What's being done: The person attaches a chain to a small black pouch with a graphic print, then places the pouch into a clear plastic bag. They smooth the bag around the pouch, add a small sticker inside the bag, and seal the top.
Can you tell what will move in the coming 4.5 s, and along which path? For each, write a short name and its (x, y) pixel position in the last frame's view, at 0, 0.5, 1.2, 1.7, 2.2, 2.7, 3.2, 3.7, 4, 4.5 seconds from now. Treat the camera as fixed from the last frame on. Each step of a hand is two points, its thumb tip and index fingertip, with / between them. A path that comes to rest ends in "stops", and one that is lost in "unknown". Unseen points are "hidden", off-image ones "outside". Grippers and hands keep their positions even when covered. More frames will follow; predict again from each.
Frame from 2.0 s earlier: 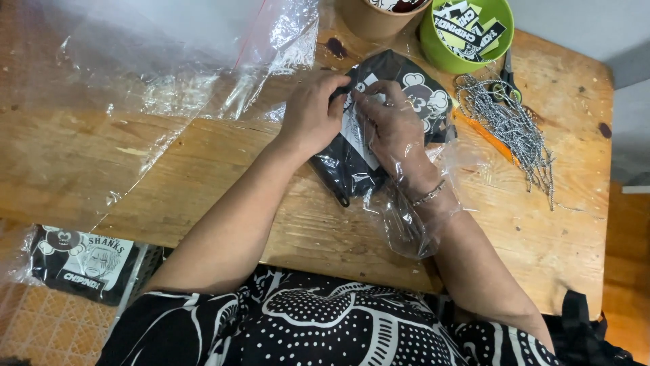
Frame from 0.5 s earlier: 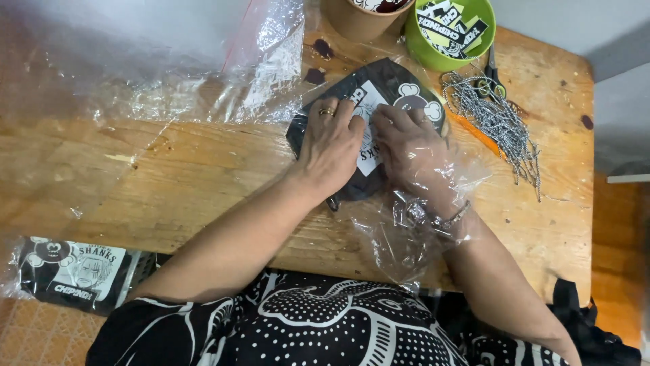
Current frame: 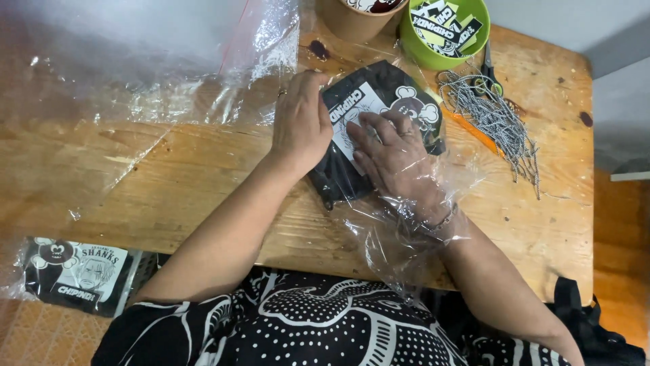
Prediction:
clear plastic bag: (386, 173) (383, 173) (384, 173) (391, 174) (387, 176) (384, 173) (389, 175) (380, 184) (371, 189) (366, 174)
small CHIPIND logo sticker: (346, 104) (349, 99) (346, 102) (346, 102) (346, 102) (346, 102) (346, 102) (360, 106) (376, 107) (374, 92)
left hand: (317, 104)/(327, 83) (332, 119)/(341, 102) (333, 125)/(338, 126) (376, 149)/(341, 127) (388, 179)/(371, 128) (380, 229)/(388, 178) (372, 204)/(359, 189) (337, 202)/(327, 144) (317, 188)/(315, 131) (312, 134)/(297, 102)
right hand: (357, 154)/(347, 123) (337, 143)/(332, 113) (356, 163)/(354, 137) (413, 231)/(429, 180) (500, 235)/(486, 218) (411, 198)/(446, 165) (436, 174)/(456, 148) (420, 150)/(441, 142) (420, 180)/(440, 183) (420, 161)/(434, 169)

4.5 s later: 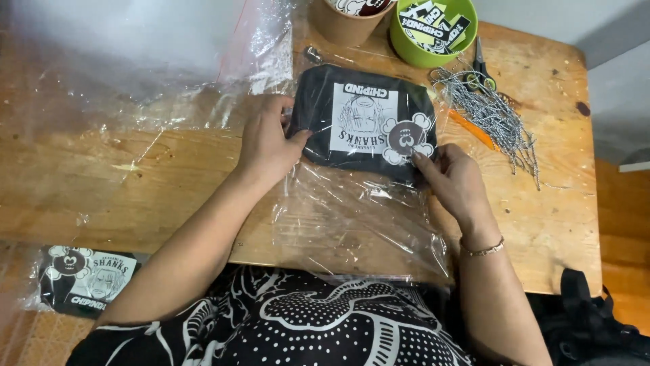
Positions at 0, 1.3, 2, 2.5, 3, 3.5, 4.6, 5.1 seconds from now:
left hand: (308, 135)/(292, 105) (360, 162)/(330, 89) (359, 171)/(346, 93) (357, 170)/(345, 94) (360, 169)/(346, 93) (362, 169)/(339, 88) (372, 125)/(347, 71) (362, 163)/(352, 93)
right hand: (416, 157)/(431, 165) (375, 140)/(401, 101) (372, 155)/(398, 117) (361, 169)/(391, 126) (374, 160)/(391, 128) (375, 121)/(404, 95) (374, 128)/(404, 92) (374, 130)/(405, 91)

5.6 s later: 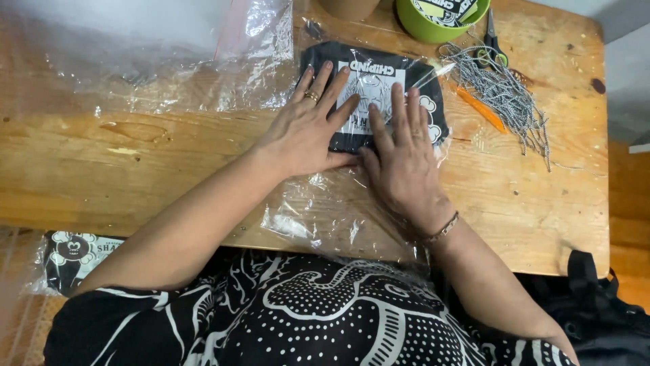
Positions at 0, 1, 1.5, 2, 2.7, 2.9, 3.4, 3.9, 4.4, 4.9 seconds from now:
clear plastic bag: (362, 148) (360, 151) (359, 152) (361, 149) (361, 149) (361, 151) (362, 154) (368, 159) stops
small CHIPIND logo sticker: (372, 69) (372, 69) (372, 69) (372, 69) (372, 68) (373, 68) (371, 70) (368, 71) (361, 69) (360, 76)
left hand: (361, 164)/(362, 93) (356, 144)/(364, 95) (344, 113)/(353, 82) (353, 146)/(344, 113) (342, 160)/(317, 131) (315, 142)/(302, 135) (314, 157)/(287, 125) (316, 122)/(306, 132) (309, 139)/(294, 135) (309, 144)/(304, 151)
right hand: (357, 149)/(370, 102) (338, 210)/(342, 160) (333, 179)/(330, 135) (370, 154)/(377, 114) (409, 152)/(452, 118) (425, 148)/(462, 121) (428, 151)/(438, 150) (444, 143)/(450, 138) (453, 160)/(464, 124) (462, 160)/(480, 116)

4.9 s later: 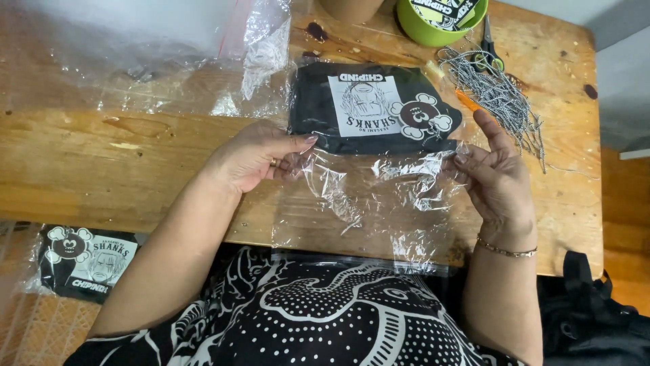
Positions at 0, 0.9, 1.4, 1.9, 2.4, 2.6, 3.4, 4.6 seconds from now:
black pouch with graphic print and skull tag: (368, 107) (375, 103) (374, 102) (375, 98) (376, 101) (375, 100) (378, 103) (392, 98)
clear plastic bag: (368, 161) (377, 157) (375, 156) (377, 153) (377, 154) (376, 154) (379, 154) (393, 117)
small CHIPIND logo sticker: (362, 78) (369, 76) (371, 72) (372, 70) (371, 74) (372, 72) (374, 78) (383, 74)
left hand: (312, 143)/(306, 150) (298, 116)/(308, 135) (302, 146)/(303, 139) (295, 125)/(295, 128) (289, 122)/(292, 124) (306, 141)/(292, 132) (313, 140)/(302, 113) (335, 133)/(348, 94)
right hand: (461, 161)/(478, 119) (477, 148)/(477, 137) (463, 158)/(474, 137) (473, 158)/(483, 125) (477, 157)/(482, 128) (478, 155)/(482, 126) (485, 160)/(488, 140) (442, 137)/(468, 120)

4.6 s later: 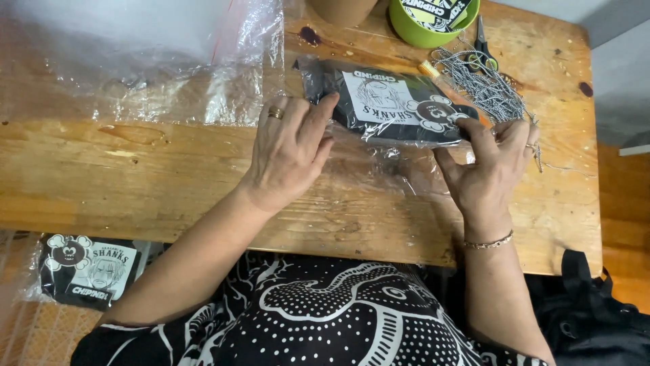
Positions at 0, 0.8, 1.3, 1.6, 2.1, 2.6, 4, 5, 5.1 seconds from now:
black pouch with graphic print and skull tag: (384, 101) (390, 93) (390, 89) (385, 99) (388, 100) (385, 100) (390, 94) (375, 124) (371, 127)
clear plastic bag: (386, 119) (390, 98) (390, 94) (385, 103) (386, 103) (383, 103) (390, 95) (375, 124) (371, 127)
small CHIPIND logo sticker: (375, 76) (392, 59) (390, 57) (386, 70) (392, 73) (388, 73) (391, 53) (373, 147) (371, 149)
left hand: (328, 136)/(339, 98) (315, 123)/(322, 107) (312, 119)/(317, 103) (312, 124)/(315, 100) (317, 144)/(294, 98) (295, 108)/(293, 120) (319, 130)/(306, 70) (326, 101)/(319, 96) (320, 98)/(313, 95)
right hand: (436, 138)/(461, 121) (457, 141)/(456, 146) (455, 139)/(464, 135) (444, 135)/(445, 139) (435, 135)/(448, 140) (430, 136)/(443, 142) (436, 144)/(446, 116) (453, 96)/(452, 112) (443, 107)/(444, 121)

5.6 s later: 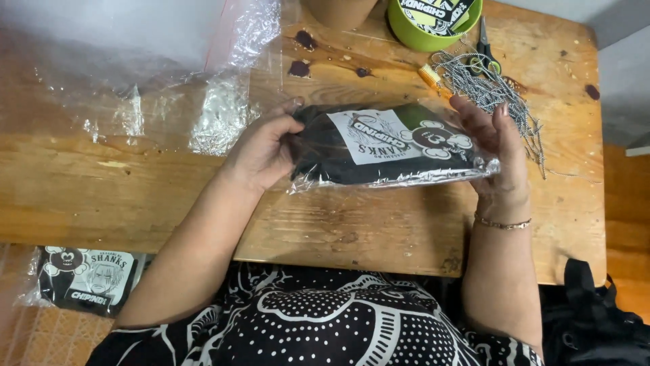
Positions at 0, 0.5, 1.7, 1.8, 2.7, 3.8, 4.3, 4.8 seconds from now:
black pouch with graphic print and skull tag: (381, 143) (393, 144) (388, 146) (383, 145) (376, 140) (390, 162) (379, 173) (378, 175)
clear plastic bag: (384, 144) (393, 145) (388, 146) (383, 145) (376, 138) (390, 160) (379, 170) (378, 172)
small CHIPIND logo sticker: (380, 132) (390, 135) (382, 142) (373, 145) (367, 144) (380, 168) (371, 176) (370, 177)
left hand: (311, 130)/(308, 104) (316, 147)/(310, 120) (361, 155)/(331, 89) (364, 158)/(335, 92) (328, 120)/(325, 106) (363, 108)/(340, 59) (410, 71)/(382, 70) (406, 62)/(366, 72)
right hand: (503, 108)/(451, 98) (519, 114)/(473, 102) (414, 134)/(415, 99) (401, 134)/(408, 98) (400, 134)/(406, 88) (422, 90)/(417, 80) (385, 124)/(377, 70) (383, 131)/(371, 77)

